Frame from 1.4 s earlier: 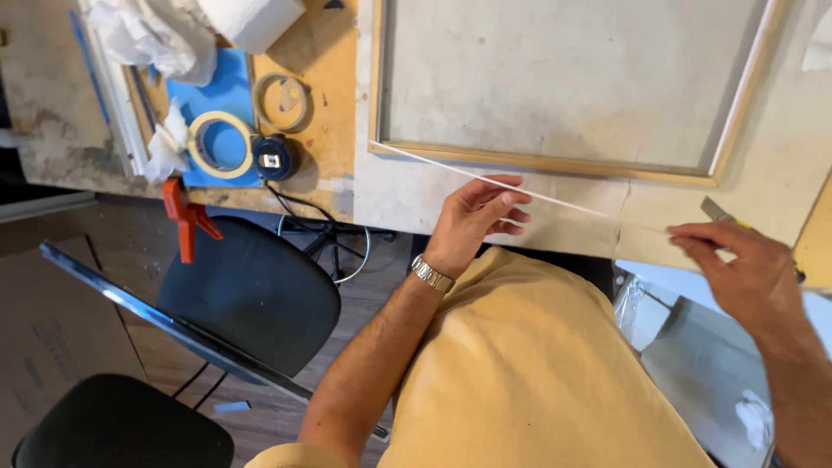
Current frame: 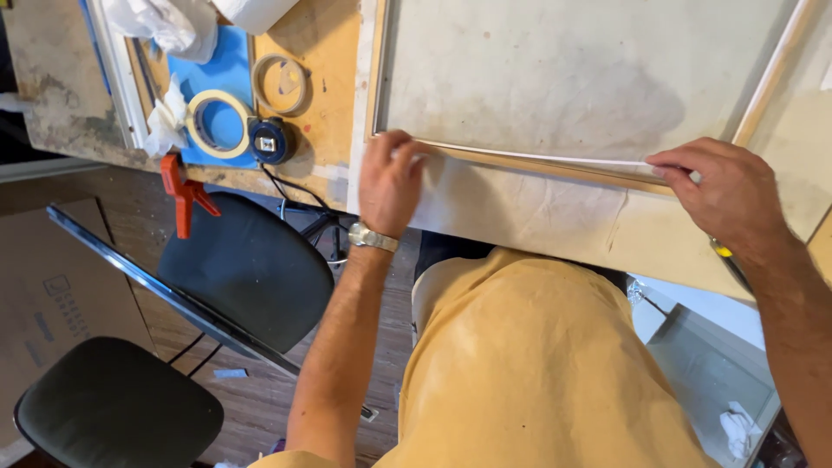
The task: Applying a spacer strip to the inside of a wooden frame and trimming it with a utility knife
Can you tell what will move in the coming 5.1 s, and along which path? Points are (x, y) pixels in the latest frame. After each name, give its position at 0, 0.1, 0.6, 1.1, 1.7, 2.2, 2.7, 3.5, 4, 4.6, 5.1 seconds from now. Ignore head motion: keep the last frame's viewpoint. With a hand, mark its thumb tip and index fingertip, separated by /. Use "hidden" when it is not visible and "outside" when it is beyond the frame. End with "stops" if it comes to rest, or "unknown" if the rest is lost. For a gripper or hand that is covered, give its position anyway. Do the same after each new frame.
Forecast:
black and yellow utility knife: (725, 256) (725, 256) (725, 256) (725, 256) (725, 256) (725, 256) (725, 256) (725, 256) (725, 256) (725, 256) (756, 256)
left hand: (416, 158)/(426, 149) (453, 164)/(459, 157) (519, 170)/(511, 158) (534, 166)/(520, 158) (535, 170)/(524, 159) (535, 167)/(524, 160) (587, 172)/(589, 172) (395, 145)/(367, 125) (372, 122)/(371, 97) (369, 124)/(369, 97) (351, 134)/(344, 128)
right hand: (665, 166)/(652, 161) (666, 167)/(651, 161) (661, 168)/(646, 162) (654, 173)/(650, 163) (712, 199)/(714, 190) (719, 200)/(713, 193) (714, 192)/(704, 194) (712, 190)/(715, 193) (725, 182)/(742, 176) (722, 178)/(739, 172) (725, 287)/(764, 258)

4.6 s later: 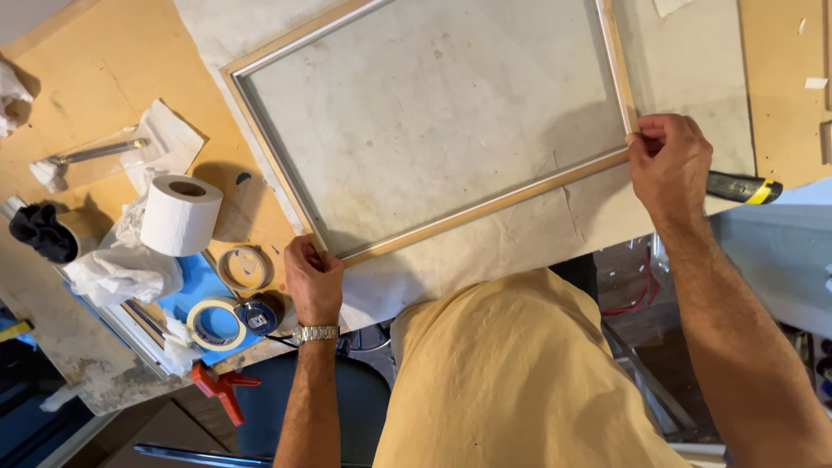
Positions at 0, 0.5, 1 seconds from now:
black and yellow utility knife: (731, 187) (699, 185) (806, 28)
left hand: (324, 260)/(311, 241) (313, 279)/(306, 275) (386, 306)/(389, 309)
right hand: (632, 135)/(641, 124) (707, 212)/(721, 171) (777, 56)/outside

